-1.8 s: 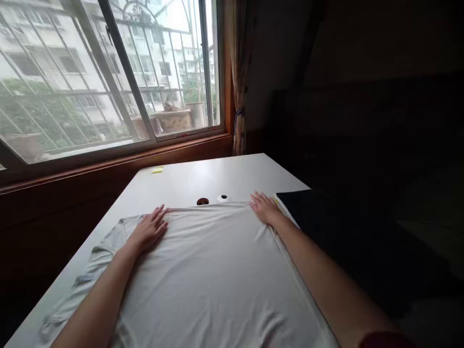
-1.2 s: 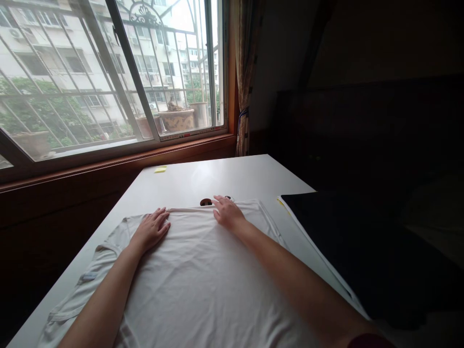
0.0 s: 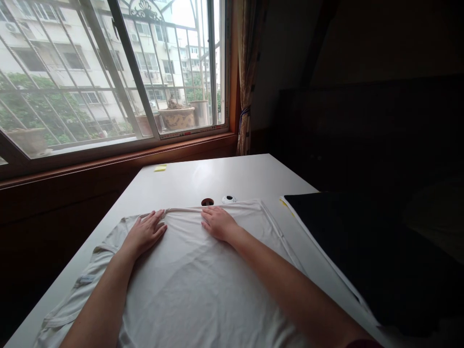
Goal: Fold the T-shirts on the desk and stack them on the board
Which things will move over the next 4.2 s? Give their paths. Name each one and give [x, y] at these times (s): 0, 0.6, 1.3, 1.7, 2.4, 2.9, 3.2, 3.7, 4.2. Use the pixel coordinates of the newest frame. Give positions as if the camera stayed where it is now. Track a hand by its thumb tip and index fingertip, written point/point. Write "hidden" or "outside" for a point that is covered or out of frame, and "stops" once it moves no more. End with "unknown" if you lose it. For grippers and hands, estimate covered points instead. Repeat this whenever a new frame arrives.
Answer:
left hand: [165, 226]/[165, 211] [168, 228]/[165, 211] [167, 229]/[164, 212] [167, 228]/[164, 211] [168, 228]/[170, 213] [176, 232]/[178, 216] [140, 231]/[142, 219] [129, 239]/[129, 226] [142, 268]/[149, 247]
right hand: [202, 223]/[200, 214] [235, 217]/[233, 204] [260, 207]/[259, 198] [263, 202]/[261, 195] [258, 234]/[255, 217] [258, 235]/[255, 218] [259, 235]/[256, 218] [258, 230]/[254, 214] [258, 279]/[246, 250]

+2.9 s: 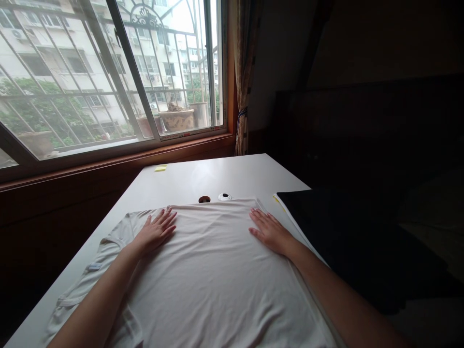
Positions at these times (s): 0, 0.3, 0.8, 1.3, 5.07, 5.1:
left hand: [174, 227]/[176, 213] [141, 226]/[143, 215] [131, 234]/[131, 222] [143, 259]/[150, 240] [100, 236]/[103, 234] [100, 236]/[103, 234]
right hand: [251, 229]/[249, 213] [252, 229]/[250, 214] [251, 225]/[248, 210] [248, 267]/[238, 242] [293, 208]/[291, 208] [288, 206]/[288, 206]

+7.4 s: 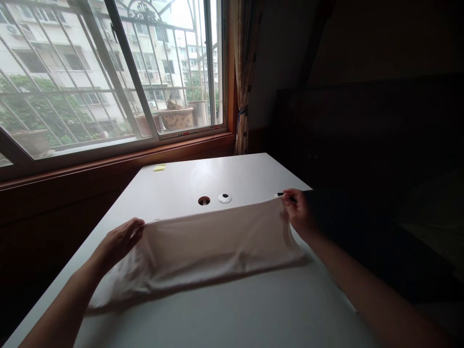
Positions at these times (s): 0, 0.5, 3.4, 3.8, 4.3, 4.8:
white T-shirt: [207, 249] [203, 251] [197, 272] stops
left hand: [143, 231]/[144, 230] [148, 221]/[149, 222] [111, 276]/[119, 263] [131, 260]/[133, 241] stops
right hand: [284, 198]/[284, 193] [274, 198]/[273, 194] [299, 250]/[298, 256] [295, 257]/[294, 252] [297, 253]/[292, 245] [281, 240]/[282, 232]

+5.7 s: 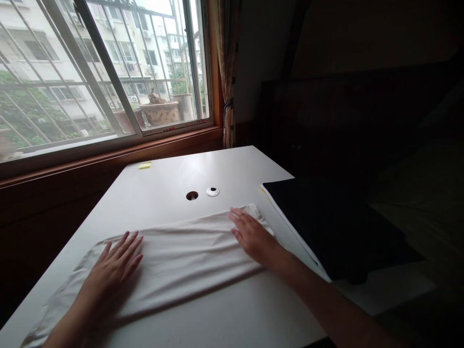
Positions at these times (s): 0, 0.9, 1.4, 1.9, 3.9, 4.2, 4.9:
white T-shirt: [186, 261] [186, 259] [186, 259] [188, 260] [186, 293] [191, 258] [188, 254]
left hand: [137, 260]/[140, 238] [115, 260]/[113, 242] [134, 265]/[137, 243] [126, 265]/[128, 244] unknown
right hand: [234, 231]/[227, 216] [248, 219]/[248, 205] [248, 218]/[247, 204] [251, 217]/[251, 204] [292, 201]/[288, 197] [267, 202]/[261, 197] [192, 293]/[194, 284]

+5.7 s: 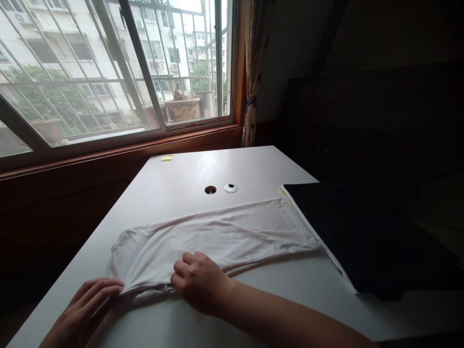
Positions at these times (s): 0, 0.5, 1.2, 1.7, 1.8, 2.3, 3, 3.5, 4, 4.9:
left hand: [114, 305]/[121, 291] [107, 305]/[113, 294] [121, 299]/[125, 295] [110, 280]/[123, 269] [129, 276]/[138, 266] [171, 273]/[176, 276] [164, 274]/[173, 270] [157, 283]/[164, 284] [153, 283]/[154, 287] [185, 239]/[189, 221]
right hand: [178, 284]/[182, 285] [177, 279]/[182, 279] [229, 271]/[232, 271] [304, 257]/[301, 260] [309, 260]/[305, 263] [313, 258]/[309, 263] [319, 252]/[309, 252] [327, 270]/[316, 268] [319, 278]/[313, 283] [254, 231]/[248, 216]

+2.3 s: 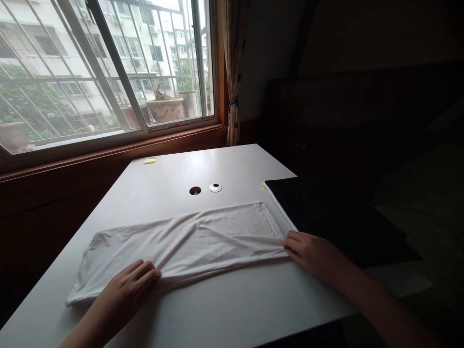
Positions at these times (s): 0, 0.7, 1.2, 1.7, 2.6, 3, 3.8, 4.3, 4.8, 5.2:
left hand: [154, 279]/[160, 282] [147, 281]/[156, 276] [139, 291]/[147, 291] [135, 292]/[136, 296] [170, 243]/[174, 224] [158, 233]/[159, 218] stops
right hand: [290, 248]/[287, 253] [294, 242]/[286, 243] [301, 257]/[293, 257] [296, 266]/[290, 271] [237, 228]/[232, 214] [246, 205]/[242, 197] [249, 202]/[251, 195] [253, 193]/[250, 188] [253, 190]/[250, 187] [247, 201]/[252, 193]

